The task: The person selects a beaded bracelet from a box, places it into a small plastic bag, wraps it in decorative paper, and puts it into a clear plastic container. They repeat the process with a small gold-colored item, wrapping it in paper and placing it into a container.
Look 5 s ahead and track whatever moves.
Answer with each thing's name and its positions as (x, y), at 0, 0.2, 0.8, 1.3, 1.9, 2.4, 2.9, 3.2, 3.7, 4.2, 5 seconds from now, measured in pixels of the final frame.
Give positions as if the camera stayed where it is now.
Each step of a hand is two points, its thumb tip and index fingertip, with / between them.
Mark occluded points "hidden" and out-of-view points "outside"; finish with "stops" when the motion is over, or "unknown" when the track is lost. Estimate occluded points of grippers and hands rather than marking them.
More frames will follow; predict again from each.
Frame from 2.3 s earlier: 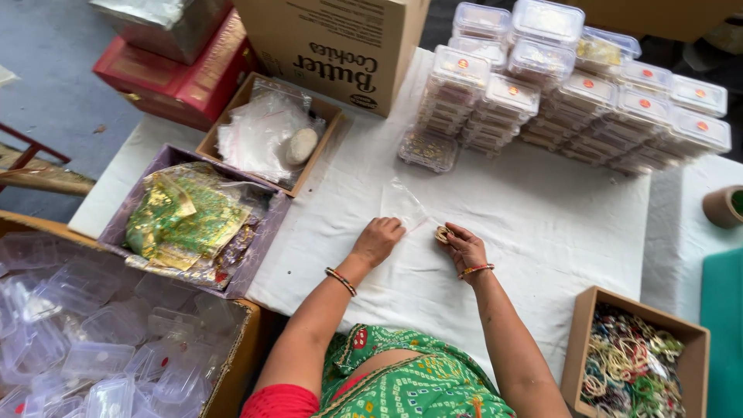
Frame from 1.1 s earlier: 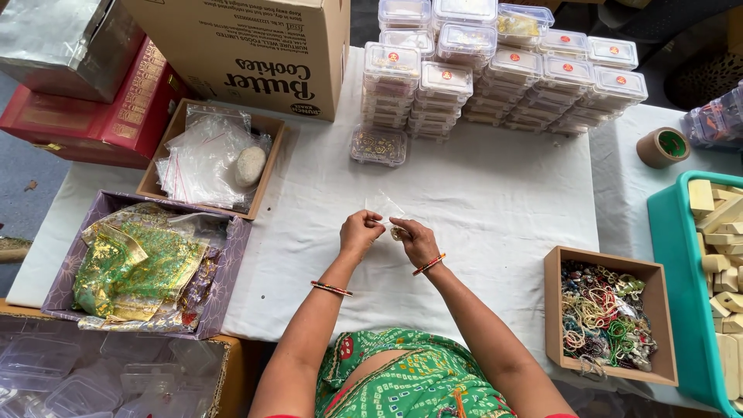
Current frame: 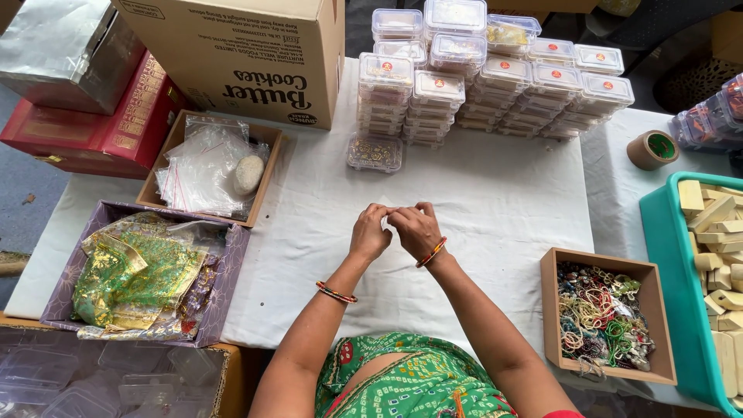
cream beaded bracelet: (391, 223) (390, 220) (387, 223) (384, 226) (384, 221) (381, 222) (379, 208) hidden hidden hidden hidden
small clear plastic bag: (388, 221) (386, 219) (391, 211) (398, 212) (403, 213) (405, 218) (402, 207) (400, 209) (405, 216) (414, 208) (398, 206)
left hand: (385, 231)/(393, 212) (381, 227)/(392, 209) (394, 208)/(395, 199) (387, 213)/(386, 206) (383, 209)/(385, 209) (379, 203)/(381, 201) (363, 199)/(372, 204) (382, 208)/(372, 204) (406, 225)/(406, 202) (402, 228)/(413, 202) (396, 211)/(399, 203)
right hand: (394, 220)/(391, 220) (398, 221)/(394, 212) (398, 218)/(400, 194) (423, 200)/(424, 188) (426, 200)/(427, 192) (429, 202)/(427, 192) (438, 213)/(426, 192) (428, 204)/(427, 203) (416, 206)/(419, 204) (420, 197)/(430, 189) (407, 225)/(400, 210)

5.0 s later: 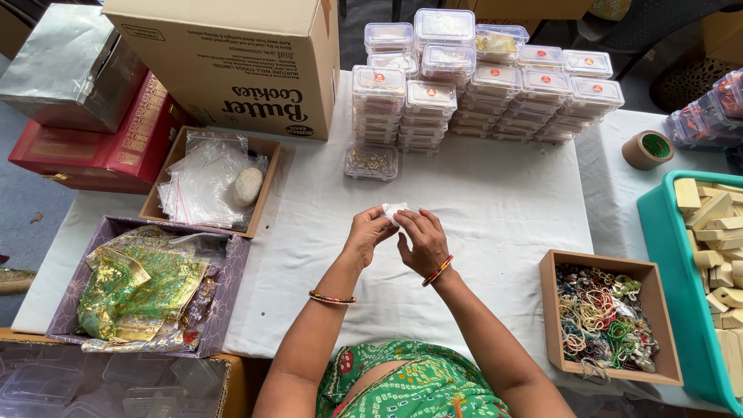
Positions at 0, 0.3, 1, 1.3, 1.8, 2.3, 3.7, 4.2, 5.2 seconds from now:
small clear plastic bag: (395, 212) (400, 216) (415, 231) (421, 237) stops
green and gold pouch: (171, 280) (171, 280) (171, 280) (171, 280) (171, 280) (171, 280) (171, 280) (171, 280) (153, 241)
green and gold pouch: (116, 283) (116, 283) (116, 283) (116, 283) (86, 289) (93, 281) (125, 281) (80, 276) (58, 308)
left hand: (393, 218)/(396, 210) (398, 222)/(391, 215) (326, 216)/(319, 204) (171, 248)/(158, 242) (134, 290)/(102, 286) (127, 282)/(105, 293) (184, 279)/(165, 270) (65, 286)/(59, 280) (161, 247)/(151, 248)
right hand: (404, 231)/(396, 217) (409, 220)/(409, 210) (424, 220)/(425, 223) (430, 227)/(431, 228) stops

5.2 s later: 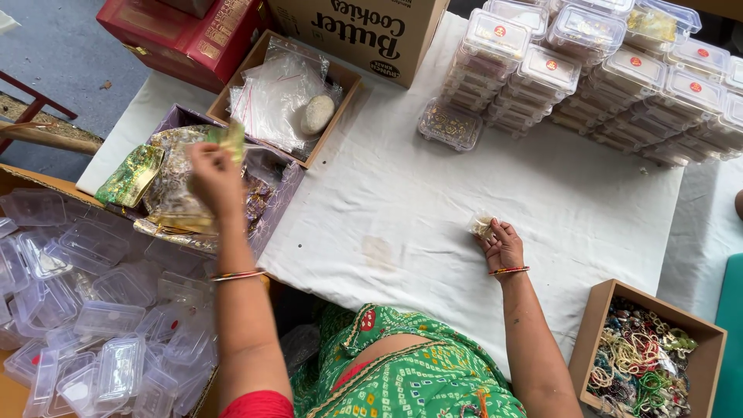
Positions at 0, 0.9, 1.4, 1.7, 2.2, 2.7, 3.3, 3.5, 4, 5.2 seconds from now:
small clear plastic bag: (479, 225) (481, 228) (456, 228) hidden hidden hidden hidden hidden hidden hidden
green and gold pouch: (229, 144) (425, 181) (455, 172) (456, 190) (455, 199) (453, 198) (458, 198) (460, 194) (460, 188) (461, 173)
sheer pink pouch: hidden (408, 154) (406, 169) (406, 169) (373, 150) (254, 165) (274, 163) (242, 149) (252, 151) (252, 151)
left hand: (232, 151)/(222, 149) (429, 216)/(431, 210) (440, 217)/(462, 199) (452, 237)/(476, 218) (344, 166)/(352, 160) (268, 177)/(268, 183) (273, 165)/(272, 168) (289, 149)/(278, 146) (449, 232)/(456, 224) (436, 232)/(459, 215)
right hand: (496, 219)/(496, 220) (493, 222)/(495, 222) (463, 220)/(471, 224) (477, 217)/(486, 217) (488, 223)/(495, 226) (485, 224)/(493, 227) (486, 226)/(492, 227) (485, 224)/(491, 226) (472, 226)/(490, 227) (440, 219)/(442, 194)

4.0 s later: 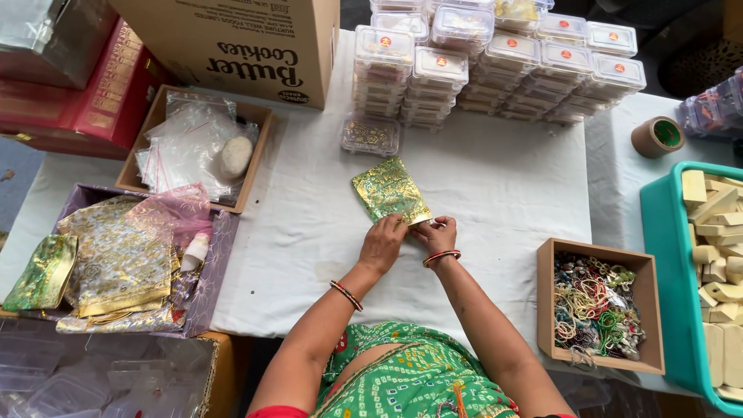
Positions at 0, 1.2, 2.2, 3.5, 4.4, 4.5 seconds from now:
green and gold pouch: (391, 193) (386, 188) (394, 190) (410, 222) (418, 218) (411, 221)
left hand: (399, 235)/(404, 225) (387, 238)/(403, 216) (393, 236)/(387, 217) (374, 220)/(375, 219) (397, 243)/(411, 223) (402, 238)/(407, 212)
right hand: (421, 222)/(436, 218) (389, 224)/(384, 200) (401, 214)/(401, 210) (451, 205)/(446, 205) (438, 201)/(439, 194) (431, 207)/(431, 200)

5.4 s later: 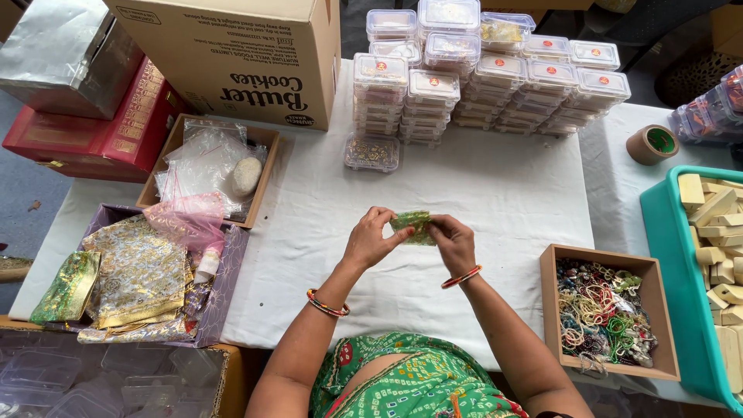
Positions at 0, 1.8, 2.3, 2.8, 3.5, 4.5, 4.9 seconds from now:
clear plastic container: hidden hidden hidden (67, 263) (377, 212) (389, 227) (386, 220)
right hand: (427, 227)/(425, 219) (435, 243)/(430, 237) (435, 241)/(431, 235) (437, 235)/(433, 229) (437, 232)/(433, 227) (424, 221)/(421, 219) (415, 227)/(409, 225)

